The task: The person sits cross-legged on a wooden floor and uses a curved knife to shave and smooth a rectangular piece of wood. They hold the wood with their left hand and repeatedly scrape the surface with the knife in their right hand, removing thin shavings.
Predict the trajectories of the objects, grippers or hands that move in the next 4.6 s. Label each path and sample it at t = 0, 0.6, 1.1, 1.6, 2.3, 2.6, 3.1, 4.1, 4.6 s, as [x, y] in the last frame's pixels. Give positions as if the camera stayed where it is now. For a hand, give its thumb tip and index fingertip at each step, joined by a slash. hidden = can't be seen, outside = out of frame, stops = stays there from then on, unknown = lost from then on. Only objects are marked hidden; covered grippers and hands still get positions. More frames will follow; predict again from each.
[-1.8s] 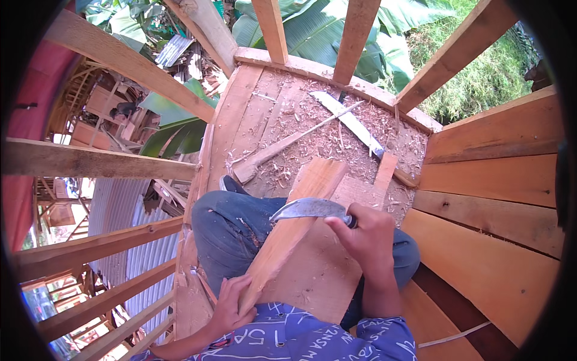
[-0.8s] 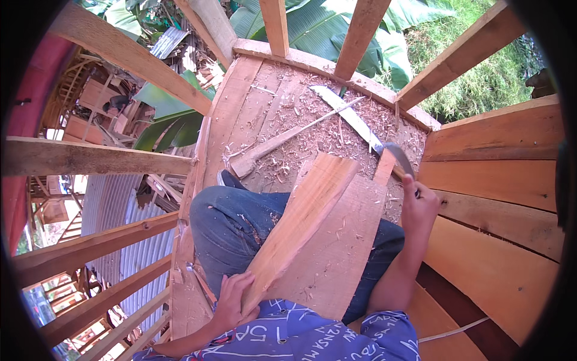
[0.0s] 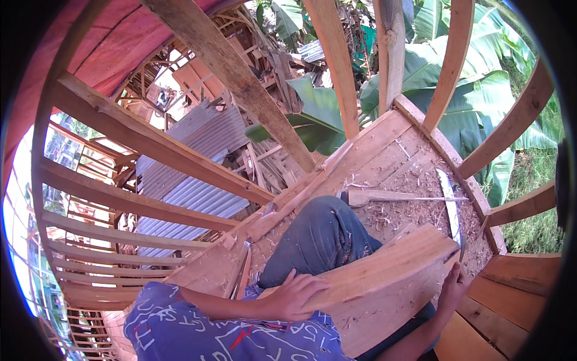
narrow rectangular wooden plank: [374, 273] [370, 266] [373, 242] [367, 253] [379, 250] stops
curved knife with dark handle: [462, 253] [471, 241] [462, 242] [470, 279] [443, 287] [394, 282] [476, 287] [469, 287] [412, 270]
left hand: [312, 312]/[327, 285] [307, 300]/[333, 276] [297, 276]/[323, 261] [291, 283]/[314, 262] [282, 271]/[308, 254] stops
right hand: [459, 262]/[451, 281] [456, 262]/[462, 264] [451, 257]/[454, 260] [456, 295]/[453, 283] [420, 309]/[418, 298] [380, 305]/[386, 293] [443, 304]/[441, 286] [433, 301]/[435, 284] [403, 298]/[403, 282]

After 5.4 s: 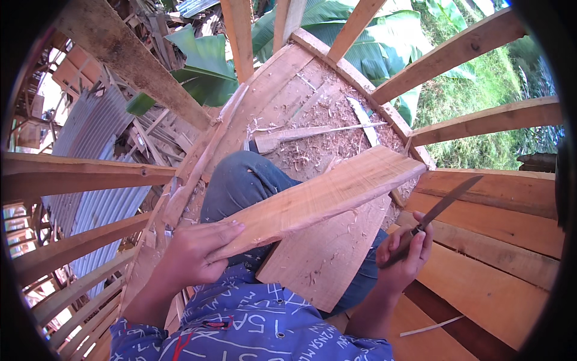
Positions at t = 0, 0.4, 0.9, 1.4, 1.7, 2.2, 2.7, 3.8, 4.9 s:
curved knife with dark handle: [433, 214] [370, 207] [334, 223] [387, 213] [405, 218] [363, 217] [333, 223] [370, 221] [363, 218]
right hand: [414, 232]/[412, 211] [364, 241]/[360, 223] [337, 251]/[335, 233] [373, 242]/[372, 224] [367, 243]/[364, 228] [363, 245]/[360, 228] [349, 248]/[344, 233] [348, 252]/[341, 235] [370, 246]/[361, 230]

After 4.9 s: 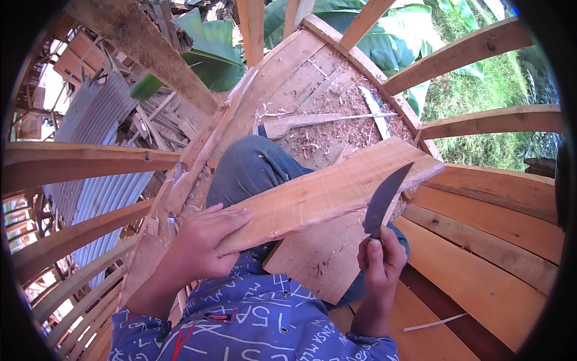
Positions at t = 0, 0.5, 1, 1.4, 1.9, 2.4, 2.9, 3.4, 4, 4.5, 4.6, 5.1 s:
curved knife with dark handle: [378, 209] [354, 211] [416, 212] [354, 208] [392, 206] [385, 204] [428, 217] [359, 204] [364, 204] [367, 204] [367, 204] [393, 197]
right hand: [384, 238]/[375, 221] [364, 241]/[360, 225] [384, 239]/[386, 215] [356, 240]/[352, 222] [364, 239]/[358, 221] [363, 237]/[358, 219] [386, 234]/[383, 215] [370, 235]/[366, 216] [369, 235]/[365, 216] [364, 234]/[355, 218] [363, 235]/[354, 219] [384, 227]/[379, 208]

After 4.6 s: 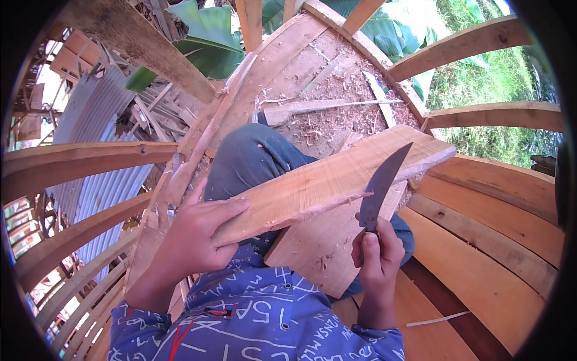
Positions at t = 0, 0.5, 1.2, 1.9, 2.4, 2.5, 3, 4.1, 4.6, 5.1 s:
curved knife with dark handle: [373, 198] [401, 191] [363, 192] [382, 198] [426, 198] [433, 195] [364, 203] [372, 207] [369, 205] [386, 199]
left hand: [226, 242]/[247, 206] [226, 240]/[246, 205] [230, 241]/[249, 205] [234, 236]/[248, 203] [233, 239]/[249, 205] [236, 241]/[251, 206] [243, 242]/[254, 206] stops
right hand: [369, 232]/[359, 213] [391, 223]/[386, 203] [357, 229]/[348, 211] [379, 228]/[350, 228] [404, 227]/[394, 211] [401, 224]/[391, 208] [369, 234]/[357, 223] [362, 240]/[358, 221] [363, 236]/[356, 220] [384, 230]/[377, 213]

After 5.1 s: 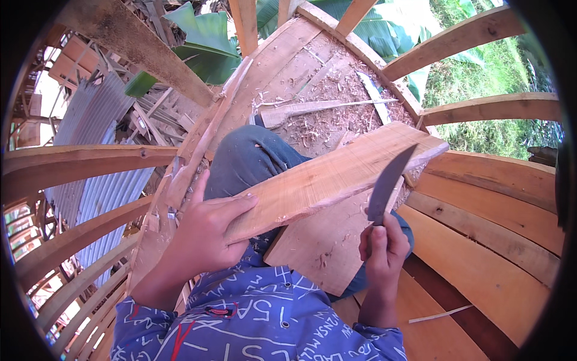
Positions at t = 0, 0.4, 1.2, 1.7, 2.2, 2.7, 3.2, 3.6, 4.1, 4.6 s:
curved knife with dark handle: [381, 194] [366, 193] [392, 198] [394, 201] [363, 199] [387, 197] [429, 205] [362, 198] [394, 191] [372, 192]
right hand: [381, 224]/[374, 208] [365, 225]/[353, 211] [379, 227]/[366, 215] [384, 233]/[377, 218] [359, 232]/[349, 216] [372, 231]/[365, 212] [392, 226]/[384, 209] [377, 226]/[369, 210] [368, 226]/[359, 211] [368, 223]/[359, 209]

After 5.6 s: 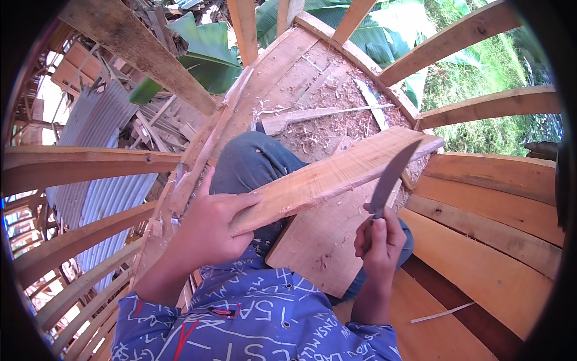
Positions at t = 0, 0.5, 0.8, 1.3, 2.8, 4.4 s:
narrow rectangular wooden plank: [335, 174] [334, 175] [335, 176] [333, 176] [331, 163] [324, 154]
curved knife with dark handle: [384, 189] [350, 205] [354, 200] [422, 198] [414, 177] [328, 188]
left hand: [248, 232]/[257, 201] [247, 232]/[257, 201] [247, 232]/[258, 201] [244, 230]/[258, 200] [233, 217]/[248, 198] [232, 211]/[242, 195]
right hand: [368, 222]/[355, 210] [359, 234]/[338, 229] [357, 229]/[347, 217] [392, 216]/[378, 203] [376, 205]/[371, 186] [349, 212]/[323, 212]

